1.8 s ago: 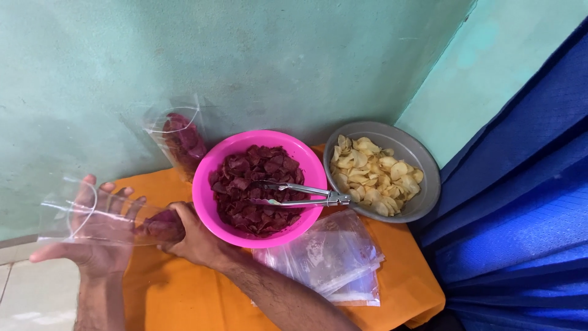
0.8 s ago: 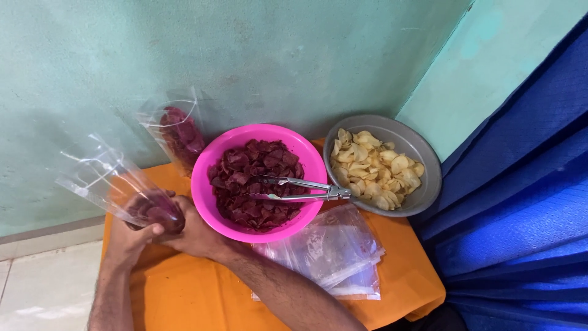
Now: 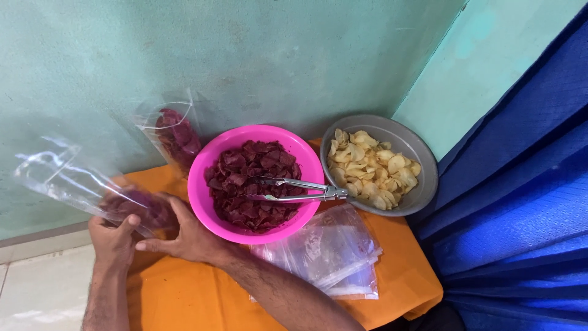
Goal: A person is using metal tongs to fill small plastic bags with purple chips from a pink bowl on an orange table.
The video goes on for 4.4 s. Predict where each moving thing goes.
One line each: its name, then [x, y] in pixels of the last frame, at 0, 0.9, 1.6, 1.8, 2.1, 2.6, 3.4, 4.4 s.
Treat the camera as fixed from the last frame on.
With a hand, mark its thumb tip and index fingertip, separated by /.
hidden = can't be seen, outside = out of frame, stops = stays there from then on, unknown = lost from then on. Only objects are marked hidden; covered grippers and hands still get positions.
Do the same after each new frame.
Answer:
clear plastic bag of purple chips: [99, 191] [138, 226] [142, 249] [144, 248] [138, 248] [131, 202] [153, 168] [173, 175]
metal tongs: [299, 190] [299, 190] [299, 190] [299, 190] [299, 190] [299, 190] [296, 189] [302, 154]
left hand: [137, 218]/[132, 190] [163, 218]/[136, 181] [165, 217]/[154, 192] [164, 213]/[157, 192] [157, 216]/[159, 199] [121, 212]/[157, 188] [97, 187]/[142, 194] [123, 185]/[147, 183]
right hand: [141, 246]/[153, 196] [143, 244]/[152, 186] [132, 270]/[135, 203] [135, 266]/[139, 208] [135, 285]/[137, 205] [123, 238]/[130, 165] [294, 210]/[297, 189] [309, 165]/[304, 151]

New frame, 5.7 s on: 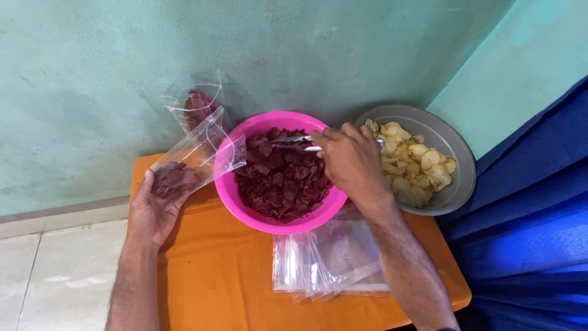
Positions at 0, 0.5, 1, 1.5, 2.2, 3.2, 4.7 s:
clear plastic bag of purple chips: [197, 161] [198, 163] [202, 161] [219, 173] [169, 147] [212, 163] [189, 156]
metal tongs: [320, 143] [310, 159] [319, 131] [278, 171] [326, 163] [301, 157] [322, 146]
left hand: [148, 168]/[170, 165] [149, 168]/[170, 166] [154, 168]/[170, 169] [165, 177]/[168, 163] [126, 168]/[152, 170] [157, 172]/[159, 159] [136, 172]/[156, 163]
right hand: [322, 156]/[314, 143] [318, 168]/[312, 153] [336, 152]/[330, 131] [305, 184]/[293, 161] [343, 176]/[327, 153] [321, 167]/[310, 156] [334, 155]/[324, 142]

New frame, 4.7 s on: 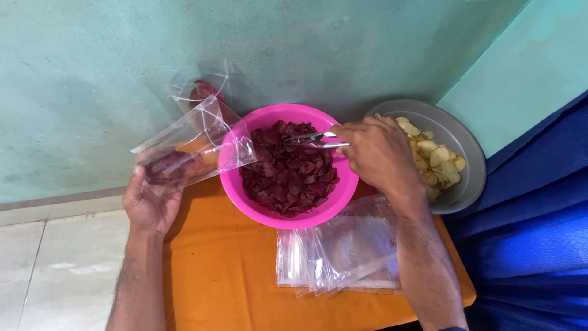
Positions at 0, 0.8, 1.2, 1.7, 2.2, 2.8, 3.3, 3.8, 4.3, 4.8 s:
clear plastic bag of purple chips: [193, 147] [222, 166] [223, 168] [222, 170] [184, 139] [181, 140] [192, 145] [216, 162] [222, 167] [222, 174]
metal tongs: [329, 140] [284, 169] [283, 172] [278, 176] [329, 130] [313, 147] [328, 126] [298, 163] [293, 167] [279, 175]
left hand: [139, 163]/[159, 154] [173, 174]/[174, 153] [173, 175]/[174, 146] [173, 176]/[174, 146] [127, 163]/[151, 148] [119, 162]/[153, 147] [132, 163]/[161, 152] [158, 170]/[170, 147] [168, 173]/[175, 146] [165, 172]/[174, 148]
right hand: [341, 149]/[331, 136] [301, 181]/[294, 166] [299, 184]/[292, 168] [293, 188]/[284, 169] [343, 158]/[339, 116] [318, 157]/[309, 141] [347, 141]/[340, 125] [322, 178]/[311, 162] [317, 179]/[309, 159] [290, 185]/[281, 163]

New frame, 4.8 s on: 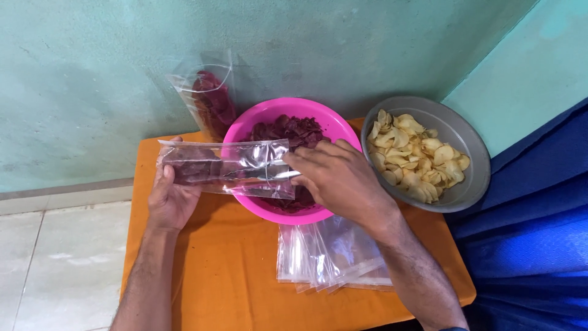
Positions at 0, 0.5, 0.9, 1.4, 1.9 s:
clear plastic bag of purple chips: [224, 168] [185, 134] [189, 136] [195, 140] [227, 164]
metal tongs: [283, 171] [332, 137] [313, 140] [332, 122] [281, 170]
left hand: [166, 166]/[176, 142] [126, 153]/[146, 151] [127, 152]/[147, 151] [136, 152]/[155, 150] [172, 162]/[183, 140]
right hand: [294, 181]/[286, 159] [340, 157]/[334, 124] [318, 152]/[313, 136] [350, 141]/[346, 123] [297, 181]/[294, 160]

